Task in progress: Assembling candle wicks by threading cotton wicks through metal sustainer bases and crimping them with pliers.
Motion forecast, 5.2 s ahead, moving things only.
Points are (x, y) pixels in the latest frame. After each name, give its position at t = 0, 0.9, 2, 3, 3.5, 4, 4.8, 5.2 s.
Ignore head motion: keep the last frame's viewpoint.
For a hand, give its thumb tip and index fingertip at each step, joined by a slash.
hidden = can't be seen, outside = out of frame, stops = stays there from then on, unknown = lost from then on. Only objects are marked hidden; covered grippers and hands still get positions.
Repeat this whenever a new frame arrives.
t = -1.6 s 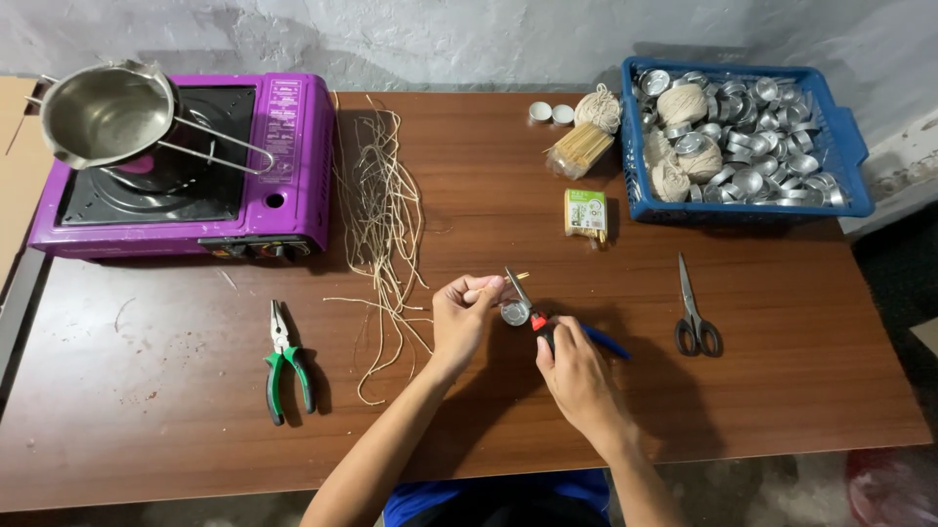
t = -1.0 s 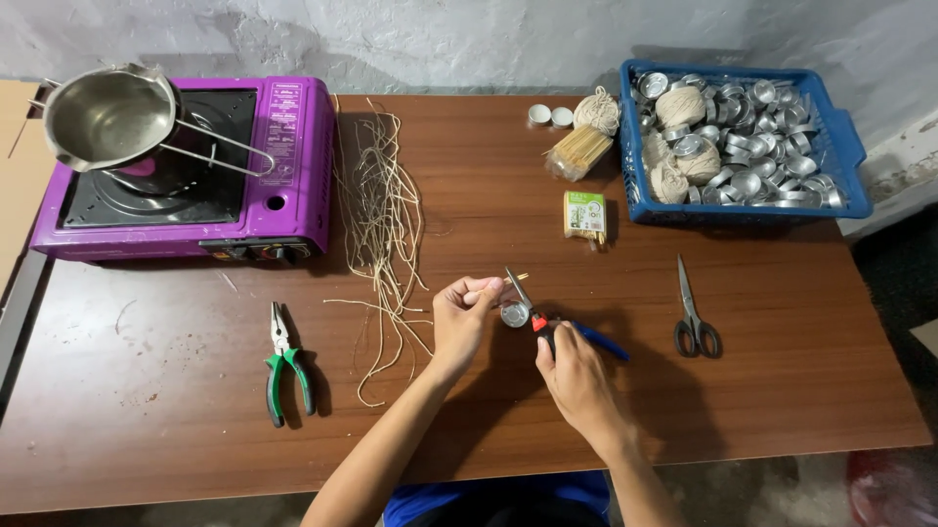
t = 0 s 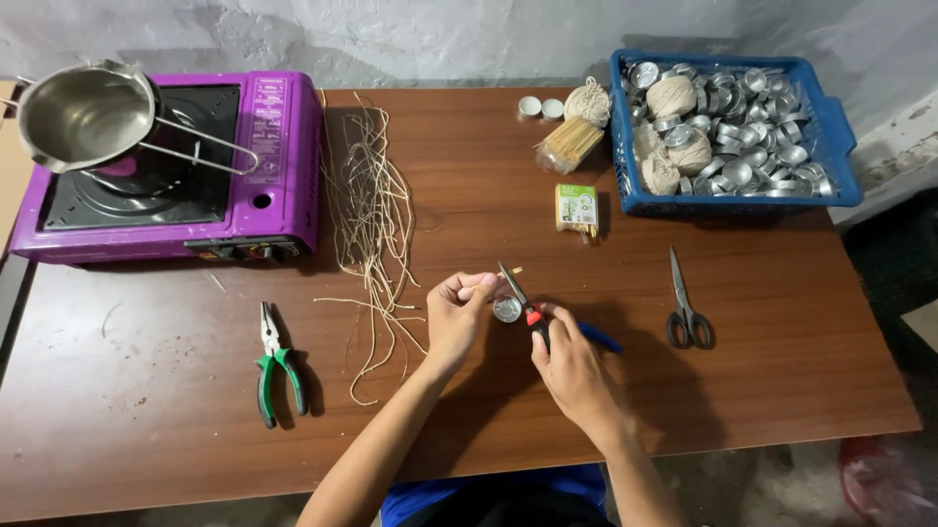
right hand: (534, 333)/(546, 336) (532, 333)/(546, 331) (528, 331)/(544, 335) (533, 332)/(527, 307) (526, 330)/(531, 324) (535, 328)/(548, 335) stops

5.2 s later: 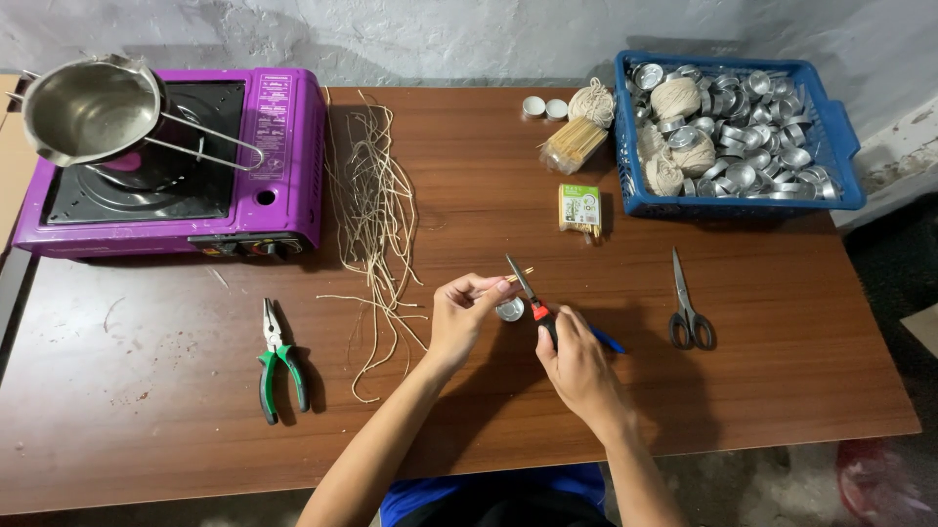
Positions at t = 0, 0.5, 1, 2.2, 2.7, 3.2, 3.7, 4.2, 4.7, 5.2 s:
red and black needle-nose pliers: (539, 312) (539, 312) (540, 312) (540, 310) (539, 310) (540, 307) (554, 300) (625, 277) (618, 280) (630, 281)
small wooden stick: (513, 277) (513, 277) (515, 279) (514, 279) (513, 277) (512, 275) (507, 273) (505, 272) (502, 269) (473, 277)
left hand: (513, 282)/(510, 279) (512, 283)/(508, 280) (508, 287)/(509, 288) (512, 285)/(510, 283) (511, 282)/(508, 281) (513, 282)/(509, 280) (508, 278)/(505, 276) (501, 277)/(496, 270) (493, 276)/(493, 265) (469, 282)/(467, 275)
right hand: (537, 330)/(550, 332) (535, 330)/(550, 334) (540, 331)/(551, 343) (537, 331)/(552, 335) (535, 327)/(555, 334) (534, 329)/(552, 332) (559, 323)/(567, 333) (624, 286)/(634, 303) (614, 293)/(630, 289) (618, 293)/(643, 296)

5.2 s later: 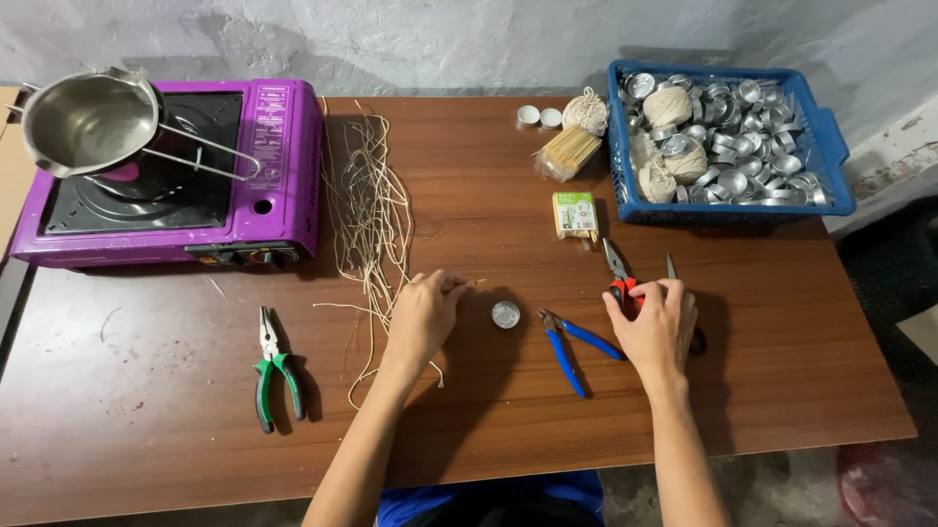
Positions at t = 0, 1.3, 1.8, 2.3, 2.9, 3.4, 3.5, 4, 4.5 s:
small wooden stick: (466, 284) (488, 288) (523, 280) stops
black-handled scissors: (674, 278) (674, 278) (674, 278) (674, 278) (651, 321) (650, 320) (649, 320) (652, 323) (648, 329)
long cotton wick string: (395, 329) (395, 329) (395, 329) (421, 359) (404, 315) (391, 266) (391, 260) (397, 309) (394, 307)
left hand: (463, 289)/(461, 282) (499, 294)/(494, 291) (474, 318)/(468, 313) (426, 370)/(428, 352) (411, 315)/(407, 307) (394, 268)/(396, 264) (391, 261)/(394, 253) (394, 299)/(394, 287) (375, 330)/(372, 314)
right hand: (610, 299)/(635, 302) (502, 300)/(497, 292) (540, 286)/(541, 278) (676, 337)/(690, 325) (671, 337)/(683, 326) (680, 339)/(686, 321) (681, 339)/(684, 318) (680, 341)/(678, 324) (677, 341)/(678, 327)

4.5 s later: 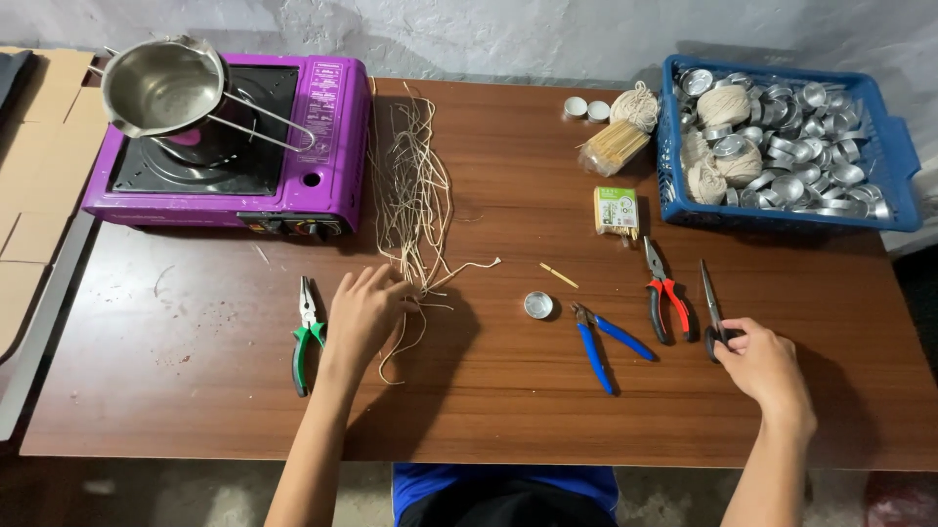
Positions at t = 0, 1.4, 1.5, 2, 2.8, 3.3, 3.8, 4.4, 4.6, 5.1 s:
black-handled scissors: (714, 315) (540, 299) (507, 307) (481, 296) (485, 295) (489, 297) (573, 284) (739, 314) (734, 313) (732, 307)
long cotton wick string: (432, 285) (429, 280) (439, 281) (435, 273) (443, 271) (445, 271) (462, 255) stops
left hand: (412, 306)/(411, 291) (440, 260)/(438, 256) (445, 260)/(442, 256) (458, 266)/(459, 265) (469, 270)/(466, 268) (473, 269)/(473, 266) (445, 277)/(439, 275) (506, 268)/(487, 259) (508, 260)/(494, 258) (511, 256)/(507, 251)
right hand: (717, 344)/(718, 330) (537, 342)/(526, 327) (504, 343)/(499, 329) (470, 312)/(472, 314) (472, 313)/(477, 317) (478, 322)/(480, 322) (554, 321)/(559, 301) (733, 348)/(763, 329) (728, 347)/(758, 330) (596, 287)/(596, 269)

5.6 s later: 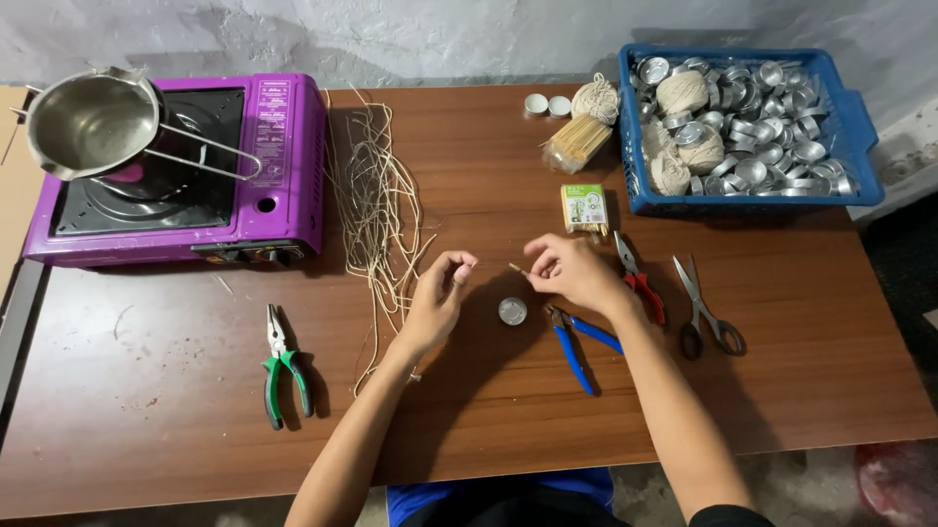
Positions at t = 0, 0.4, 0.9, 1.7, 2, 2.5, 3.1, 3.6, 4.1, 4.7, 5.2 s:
small wooden stick: (526, 274) (546, 281) (517, 274) (515, 272) (516, 271) (518, 271) (525, 265) (524, 267) (524, 266) (523, 268) (517, 277)
short piece of cotton wick: (472, 262) (472, 265) (501, 288) (503, 287) (504, 286) (506, 286) (492, 277) stops
left hand: (467, 268)/(476, 261) (469, 269)/(477, 268) (502, 286)/(499, 278) (505, 291)/(502, 285) (504, 291)/(500, 283) (505, 290)/(501, 283) (493, 278)/(489, 270) stops
right hand: (529, 281)/(528, 257) (543, 288)/(534, 252) (511, 279)/(510, 260) (511, 281)/(507, 256) (512, 281)/(508, 257) (515, 276)/(513, 262) (525, 265)/(526, 253) (523, 268)/(525, 259) (527, 267)/(529, 258) (527, 267)/(528, 259) (507, 280)/(513, 274)

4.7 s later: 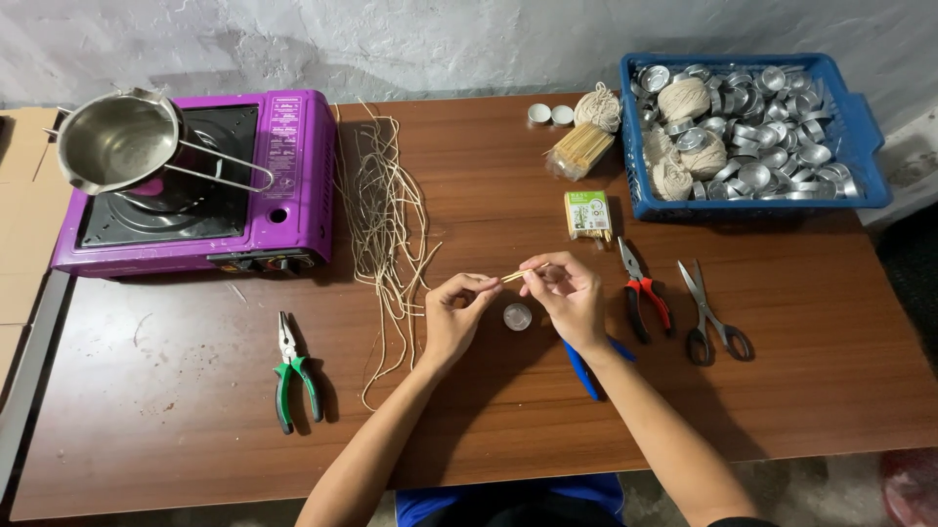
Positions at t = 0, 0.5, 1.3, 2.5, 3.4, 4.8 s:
small wooden stick: (523, 272) (517, 281) (500, 283) (495, 287) (497, 283) (517, 305)
short piece of cotton wick: (500, 281) (498, 283) (493, 284) (494, 288) (497, 286) (517, 311)
left hand: (504, 287)/(499, 281) (500, 285)/(493, 281) (489, 282)/(490, 281) (491, 282)/(489, 274) (499, 279)/(493, 275) (505, 318)/(507, 307)
right hand: (527, 272)/(527, 264) (507, 285)/(513, 279) (500, 290)/(506, 292) (498, 293)/(492, 281) (502, 288)/(498, 278) (534, 302)/(530, 302)

